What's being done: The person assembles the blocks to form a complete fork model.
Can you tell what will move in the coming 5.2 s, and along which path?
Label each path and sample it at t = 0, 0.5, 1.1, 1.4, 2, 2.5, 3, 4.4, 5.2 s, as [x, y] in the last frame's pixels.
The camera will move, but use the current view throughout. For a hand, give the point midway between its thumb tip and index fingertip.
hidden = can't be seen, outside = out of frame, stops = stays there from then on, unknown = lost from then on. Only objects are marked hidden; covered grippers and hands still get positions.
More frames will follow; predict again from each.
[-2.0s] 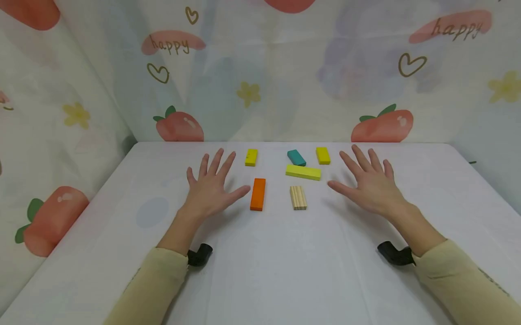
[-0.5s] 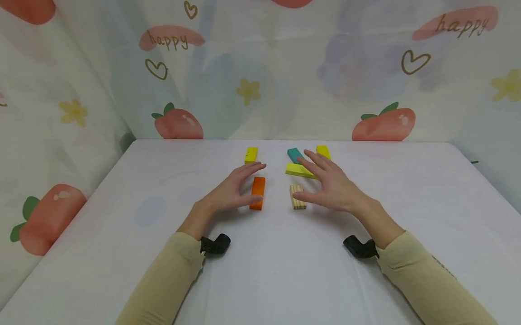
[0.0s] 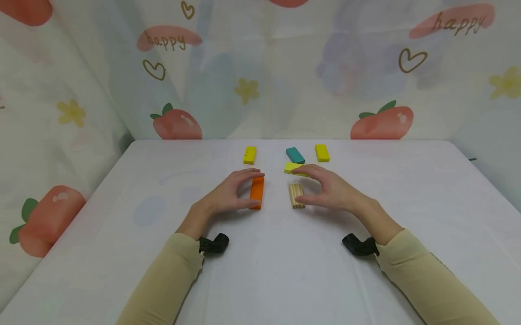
orange long block: [256, 193] [256, 193] [256, 193] [257, 193] [257, 193] [258, 193] [260, 193] [267, 192] [275, 193]
right hand: [303, 186] [304, 197] [306, 198] [306, 198] [306, 195] [315, 178] [321, 171] [317, 170] [311, 169]

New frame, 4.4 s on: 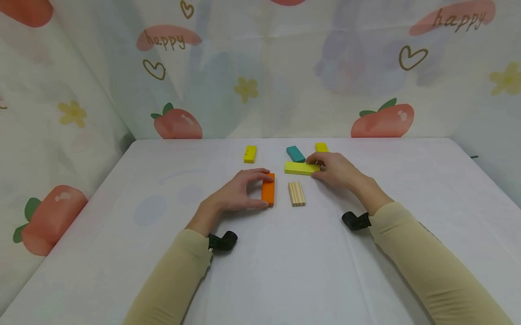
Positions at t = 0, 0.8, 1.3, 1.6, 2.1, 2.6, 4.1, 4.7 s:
orange long block: [268, 190] [275, 192] [278, 191] stops
long pale yellow block: [302, 169] [295, 166] [287, 167] [282, 169] [280, 170] stops
left hand: [280, 192] [287, 193] [289, 193] [292, 194] [292, 196] [290, 200] stops
right hand: [317, 169] [311, 167] [303, 167] [298, 169] [297, 171] [301, 170] stops

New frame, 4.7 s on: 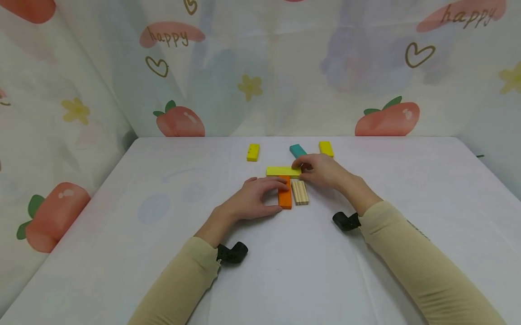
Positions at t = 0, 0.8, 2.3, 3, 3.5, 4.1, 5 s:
left hand: [294, 199] [293, 199] [297, 189] stops
right hand: [305, 172] [307, 174] [308, 195] [310, 194] [312, 192] [314, 200] [310, 207]

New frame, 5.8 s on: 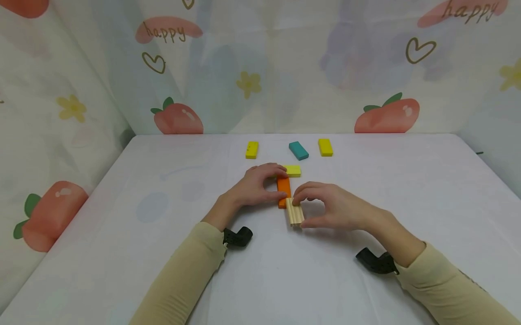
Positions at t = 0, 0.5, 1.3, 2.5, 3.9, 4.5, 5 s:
striped natural wood block: [295, 212] [292, 219] [288, 223] stops
right hand: [305, 216] [303, 223] [299, 228] [298, 224] stops

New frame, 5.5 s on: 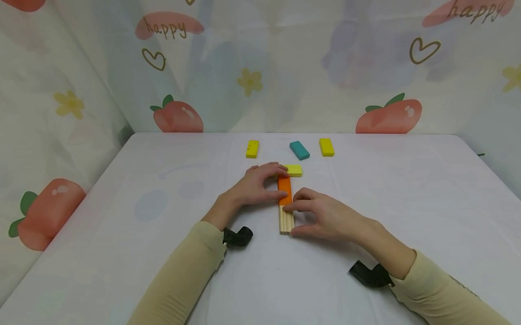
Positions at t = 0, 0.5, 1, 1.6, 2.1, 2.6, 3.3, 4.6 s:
right hand: [297, 222] [296, 217] [307, 195] [314, 170] [326, 150] [332, 146] [334, 150] [332, 151]

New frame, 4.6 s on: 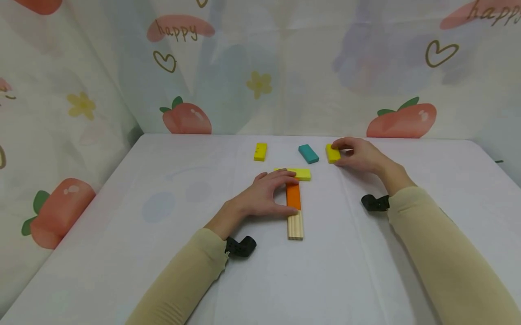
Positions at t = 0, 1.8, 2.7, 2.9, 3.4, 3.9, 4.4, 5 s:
short yellow block: [333, 153] [318, 159] [314, 159] [314, 159] [311, 159] stops
short teal block: [309, 153] [303, 154] [301, 153] [300, 154] stops
right hand: [342, 154] [327, 160] [323, 161] stops

